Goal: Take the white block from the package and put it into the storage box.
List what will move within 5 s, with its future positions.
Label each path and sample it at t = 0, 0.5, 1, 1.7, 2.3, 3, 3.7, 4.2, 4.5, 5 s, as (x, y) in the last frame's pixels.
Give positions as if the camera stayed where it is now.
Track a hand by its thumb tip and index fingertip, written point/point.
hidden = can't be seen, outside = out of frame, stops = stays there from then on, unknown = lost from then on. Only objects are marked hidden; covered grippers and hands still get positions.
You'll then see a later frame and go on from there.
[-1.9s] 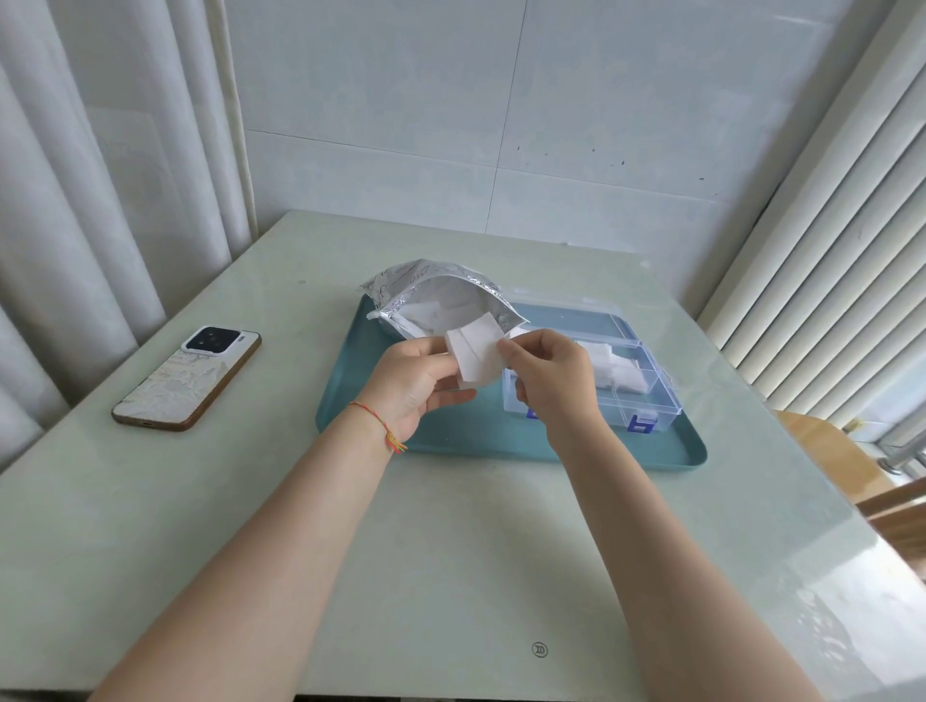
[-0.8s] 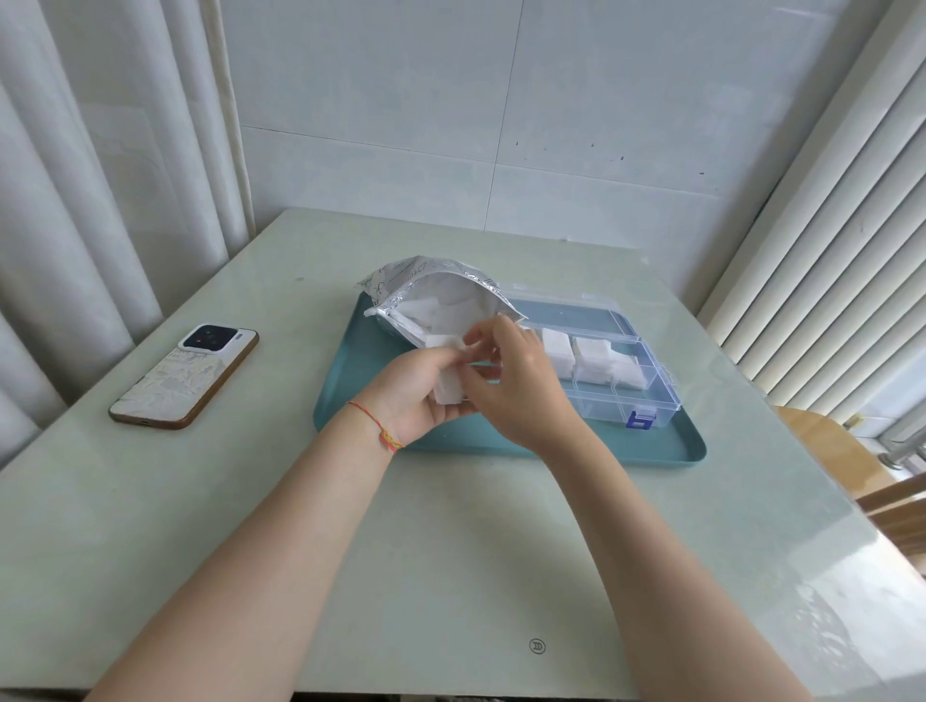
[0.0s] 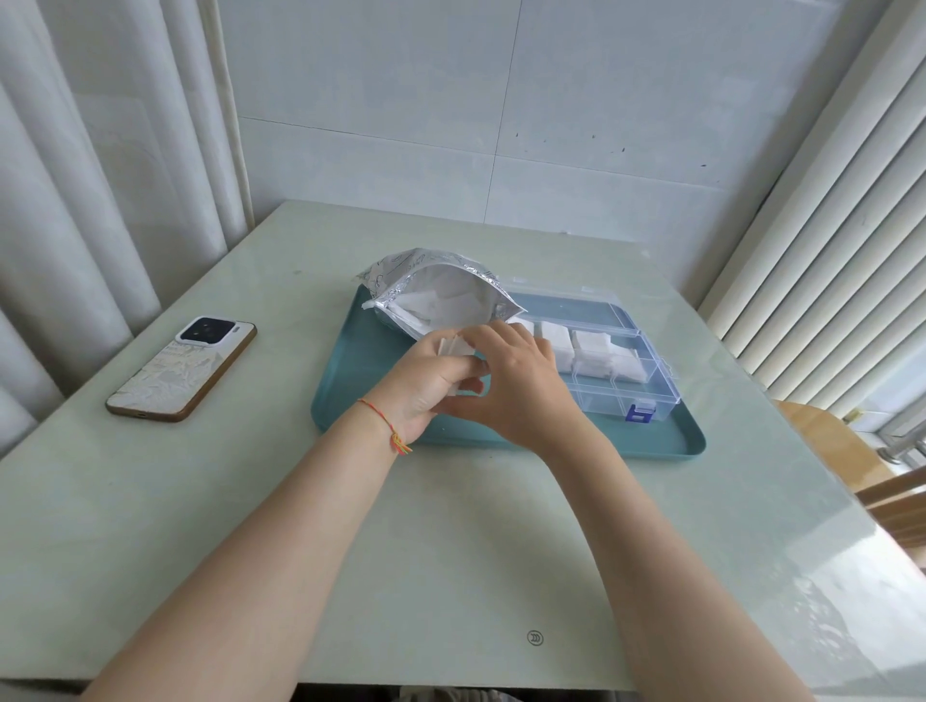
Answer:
stack of white square pads: (459, 359) (446, 351) (515, 328) (614, 296) (645, 302) (632, 350) (635, 369) (635, 364) (635, 366) hidden
left hand: (494, 370)/(498, 348) (478, 370)/(476, 349) (547, 327)/(559, 317) (645, 329)/(661, 324) (642, 329)/(648, 319) (608, 335)/(610, 335) (634, 336)/(617, 362) (614, 334)/(608, 357) (623, 333)/(613, 359) (507, 246)/(501, 269)
right hand: (433, 400)/(457, 336) (466, 370)/(458, 325) (505, 277)/(505, 268) (592, 348)/(604, 270) (669, 298)/(664, 297) (640, 328)/(632, 328) (642, 334)/(636, 334) (646, 336)/(626, 340) (659, 343)/(647, 361) (564, 276)/(543, 283)

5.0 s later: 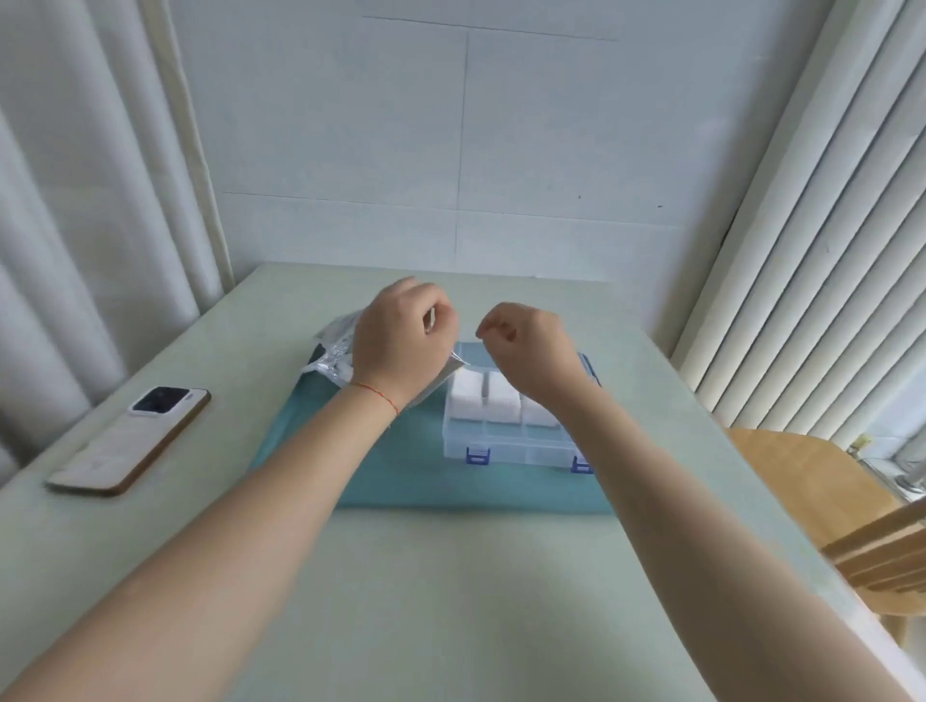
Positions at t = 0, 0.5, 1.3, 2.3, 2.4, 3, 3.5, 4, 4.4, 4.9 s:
silver foil pouch: (342, 347) (377, 335) (367, 339) stops
stack of white square pads: hidden hidden hidden (418, 373) (427, 374) (425, 388) (425, 397) (425, 394) (425, 397) (423, 380)
left hand: (423, 309)/(422, 330) (313, 356)/(334, 342) (313, 359)/(339, 334) (402, 374)/(405, 372) (411, 380)/(415, 376) (406, 397)/(422, 388) (409, 398)/(437, 386) (407, 405)/(433, 387) (407, 405)/(433, 390) (400, 395)/(425, 376)
right hand: (489, 332)/(471, 339) (363, 368)/(351, 349) (376, 351)/(382, 358) (436, 378)/(438, 382) (446, 379)/(449, 386) (457, 369)/(468, 388) (437, 391)/(455, 400) (436, 394)/(456, 400) (440, 393)/(450, 397) (445, 379)/(454, 392)

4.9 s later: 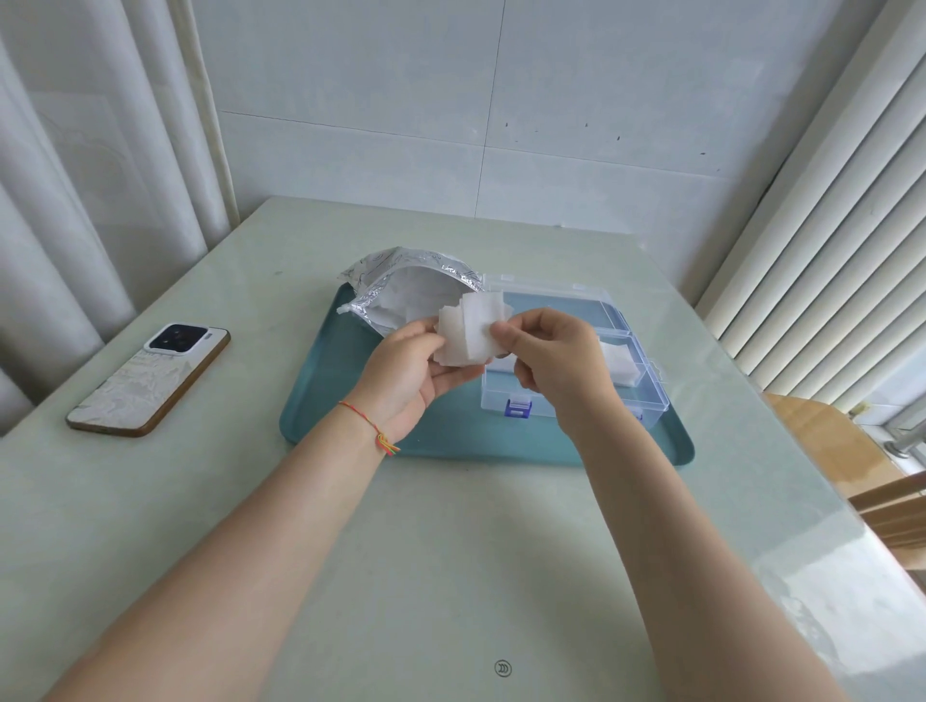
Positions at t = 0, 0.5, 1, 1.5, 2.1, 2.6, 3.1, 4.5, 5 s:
stack of white square pads: (470, 329) (470, 327) (469, 324) (476, 353) (482, 329) (472, 365) (456, 368) (486, 341) (481, 347)
left hand: (443, 343)/(469, 325) (445, 349)/(469, 325) (459, 343)/(484, 323) (460, 333)/(488, 333) (450, 336)/(461, 332) (473, 318)/(515, 350) (464, 281)/(512, 332) (500, 248)/(539, 314) (504, 260)/(544, 334)
right hand: (496, 328)/(506, 342) (509, 319)/(518, 319) (485, 336)/(493, 318) (484, 355)/(476, 318) (493, 321)/(495, 326) (481, 351)/(485, 332) (439, 407)/(446, 329) (463, 383)/(471, 272) (504, 327)/(495, 330)

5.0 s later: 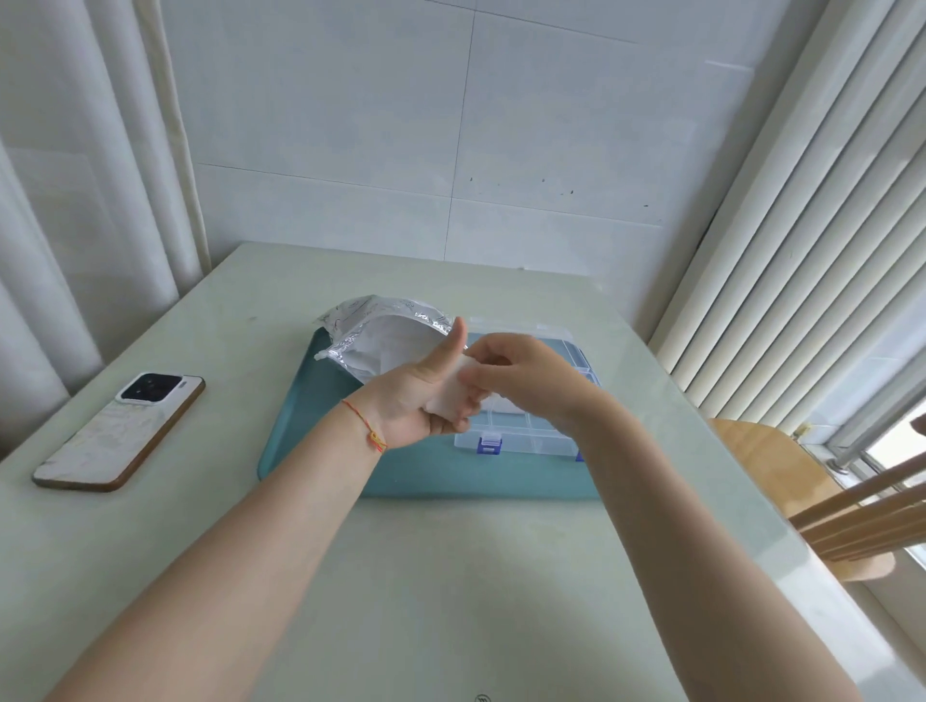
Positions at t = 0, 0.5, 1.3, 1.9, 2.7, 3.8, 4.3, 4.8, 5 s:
stack of white square pads: (453, 391) (587, 357) (581, 396) (587, 406) hidden hidden hidden hidden hidden
left hand: (471, 315)/(509, 378) (545, 357)/(564, 361) (561, 377)/(574, 375) (591, 382)/(563, 413) (347, 359)/(356, 342) (358, 359)/(373, 343) (435, 359)/(441, 369) (439, 380)/(452, 381) (440, 373)/(461, 377)
right hand: (473, 371)/(465, 374) (602, 344)/(596, 344) (582, 367)/(573, 373) (588, 385)/(592, 384) (416, 375)/(405, 349) (413, 370)/(414, 375) (452, 376)/(454, 388) (475, 383)/(496, 394) (462, 386)/(492, 399)

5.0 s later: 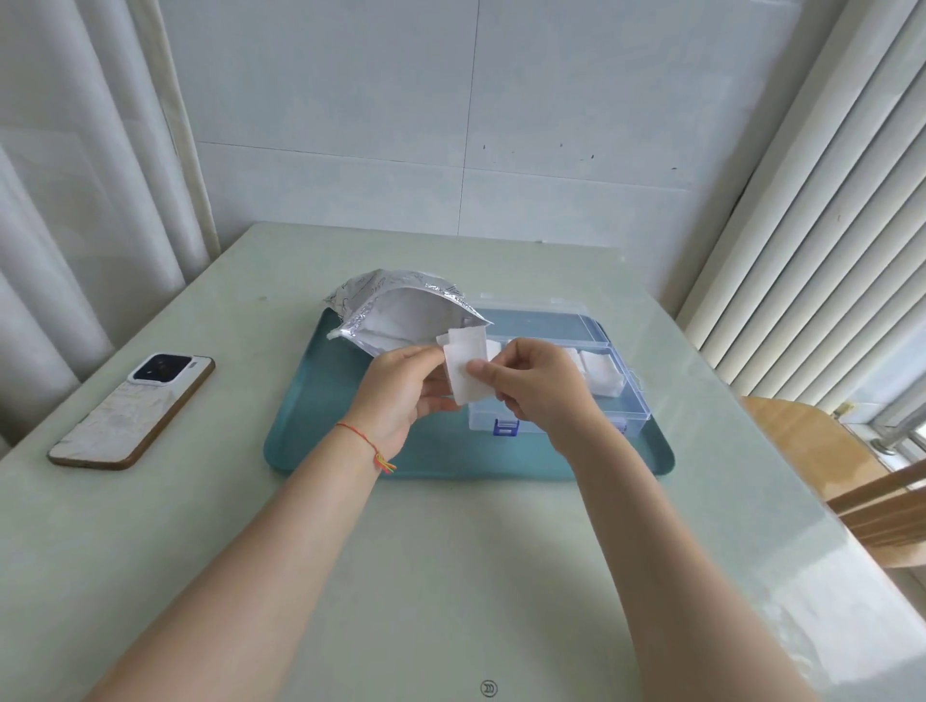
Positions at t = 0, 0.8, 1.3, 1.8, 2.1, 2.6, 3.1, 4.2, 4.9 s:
stack of white square pads: (466, 363) (462, 378) (445, 370) (448, 367) (461, 360) (545, 339) (602, 350) (612, 381) hidden
left hand: (447, 350)/(469, 354) (465, 362)/(465, 366) (476, 359)/(479, 356) (494, 360)/(495, 352) (503, 365)/(502, 354) (584, 373)/(577, 350) (579, 344)/(587, 343) (610, 369)/(612, 368) (370, 335)/(377, 320)
right hand: (470, 363)/(501, 376) (435, 412)/(460, 345) (424, 409)/(441, 327) (441, 395)/(432, 304) (453, 394)/(446, 303) (568, 339)/(562, 336) (619, 330)/(610, 330) (622, 346)/(624, 345) (425, 336)/(427, 338)

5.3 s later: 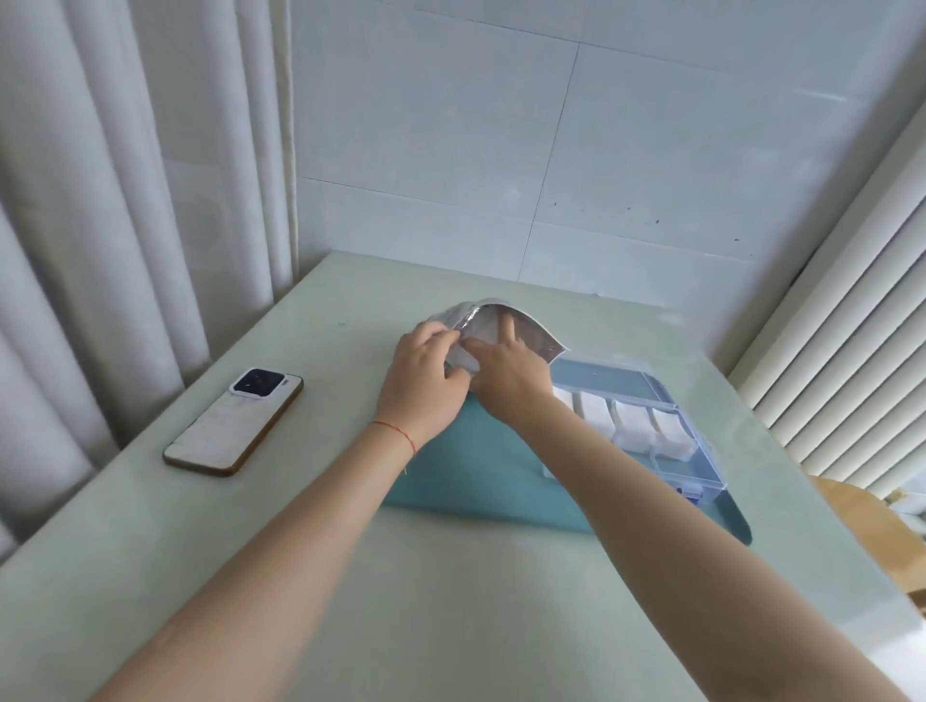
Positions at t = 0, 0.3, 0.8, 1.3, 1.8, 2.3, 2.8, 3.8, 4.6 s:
silver foil pouch: (488, 333) (490, 324) (482, 339) (498, 349) (515, 356) stops
stack of white square pads: hidden hidden hidden (527, 370) (559, 401) (553, 412) (548, 443) (538, 453) (540, 445)
left hand: (447, 368)/(452, 334) (451, 353)/(454, 319) (456, 359)/(458, 324) (469, 363)/(473, 344) (546, 399)/(556, 400) (535, 396)/(563, 402) (576, 432)/(591, 424) (551, 375)/(587, 434) (540, 371)/(597, 426)
right hand: (478, 371)/(466, 344) (494, 363)/(484, 318) (527, 364)/(509, 342) (532, 371)/(560, 381) (579, 397)/(581, 418) (568, 407)/(584, 422) (573, 409)/(579, 421) (530, 466)/(535, 406) (511, 489)/(527, 386)

